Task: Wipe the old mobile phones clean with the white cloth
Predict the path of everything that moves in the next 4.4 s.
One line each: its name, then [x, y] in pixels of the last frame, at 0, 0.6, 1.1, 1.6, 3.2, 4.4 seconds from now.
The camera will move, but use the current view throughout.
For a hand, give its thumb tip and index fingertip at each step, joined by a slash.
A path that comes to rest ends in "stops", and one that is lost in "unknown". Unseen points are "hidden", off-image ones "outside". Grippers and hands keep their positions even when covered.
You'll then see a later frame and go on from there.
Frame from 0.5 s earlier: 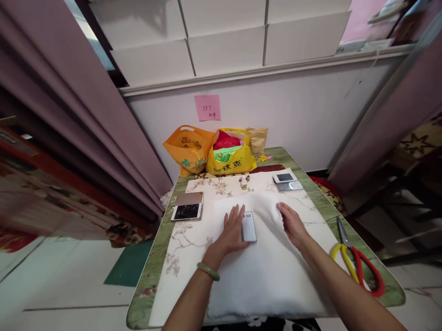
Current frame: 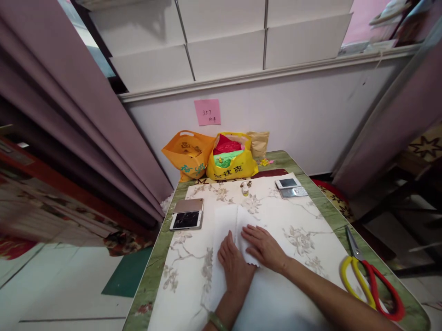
silver keypad phone with dark screen: [247, 243] [242, 250] [244, 245] [247, 233] hidden hidden
left hand: [248, 261]/[233, 233] [248, 254]/[231, 230] [249, 252]/[231, 231] [244, 247]/[244, 244] unknown
right hand: [249, 248]/[241, 233] [252, 237]/[244, 227] [255, 241]/[246, 228] unknown

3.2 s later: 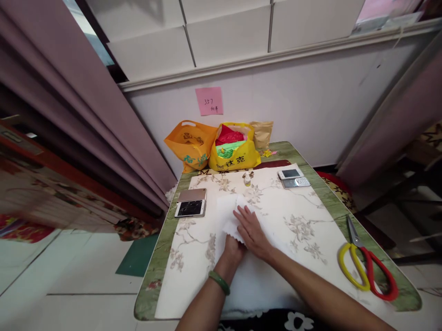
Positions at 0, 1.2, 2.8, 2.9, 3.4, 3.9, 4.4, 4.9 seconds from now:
silver keypad phone with dark screen: hidden hidden [241, 225] [245, 226] [239, 225] [249, 243] [249, 236] [251, 215]
right hand: [240, 228]/[234, 214] [237, 228]/[232, 212] [251, 218]/[249, 208] [258, 213]/[251, 210] [262, 219]/[250, 212] [245, 213]/[240, 211] [249, 208]/[249, 218] [259, 207]/[251, 213]

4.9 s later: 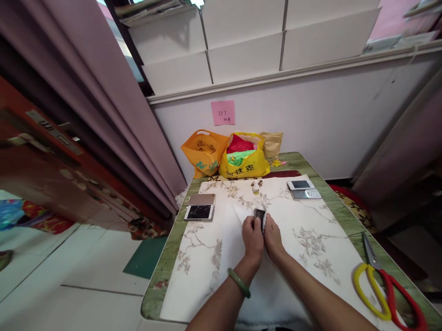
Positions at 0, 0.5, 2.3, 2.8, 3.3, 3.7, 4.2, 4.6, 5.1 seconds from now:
silver keypad phone with dark screen: [259, 222] [250, 217] [256, 233] [248, 238] [246, 238] [244, 237] [241, 241] stops
white cloth: [266, 268] [261, 266] [266, 268] [260, 270] [254, 272] [260, 271] [255, 278] [254, 275] [255, 271]
left hand: [258, 218]/[259, 226] [250, 212]/[250, 213] [253, 224]/[255, 231] [242, 233]/[249, 233] unknown

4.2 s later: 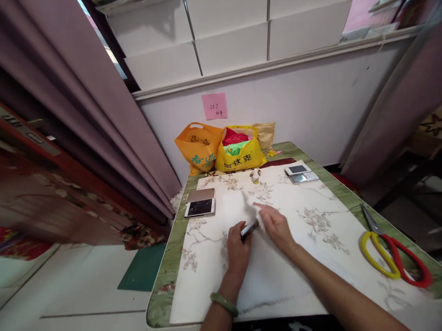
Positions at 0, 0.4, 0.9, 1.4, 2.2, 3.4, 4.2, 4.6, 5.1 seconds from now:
left hand: [249, 235]/[246, 223] [247, 236]/[247, 230] [248, 234]/[245, 226] [248, 237]/[250, 234] [251, 234]/[252, 231] [258, 239]/[241, 215] [256, 240]/[234, 215] [255, 239]/[239, 218] [247, 234]/[246, 235]
right hand: [263, 213]/[255, 207] [255, 226]/[248, 212] [278, 208]/[273, 207] [254, 226]/[247, 217] [276, 201]/[272, 197] [268, 214]/[259, 210] [262, 233]/[257, 218] [269, 221]/[264, 212] [259, 233]/[248, 223]

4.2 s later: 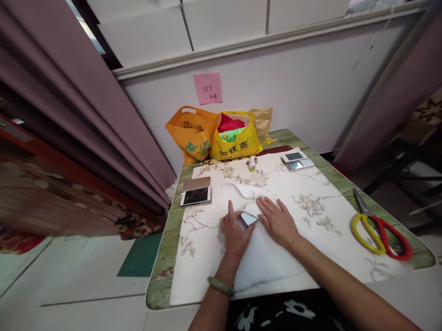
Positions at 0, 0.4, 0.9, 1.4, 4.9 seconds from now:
silver keypad phone with dark screen: [249, 219] [251, 215] [250, 213] [249, 211] [269, 200]
left hand: [251, 225]/[230, 202] [250, 224]/[235, 205] [242, 220]/[242, 222] [247, 221]/[247, 219] [274, 201]/[270, 202]
right hand: [257, 219]/[252, 204] [264, 207]/[259, 199] [255, 219]/[244, 209] [261, 198]/[255, 190] unknown

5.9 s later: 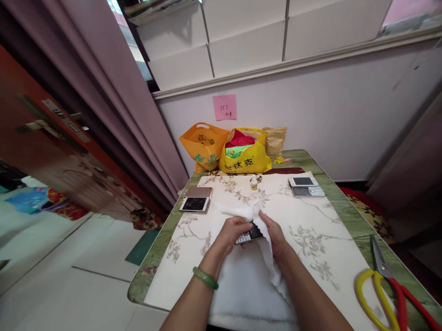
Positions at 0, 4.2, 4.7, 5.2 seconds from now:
silver keypad phone with dark screen: [249, 235] [252, 227] [249, 223] [243, 212]
left hand: [254, 224]/[250, 228] [252, 222]/[250, 217] [245, 218]/[249, 221] [249, 226]/[246, 217]

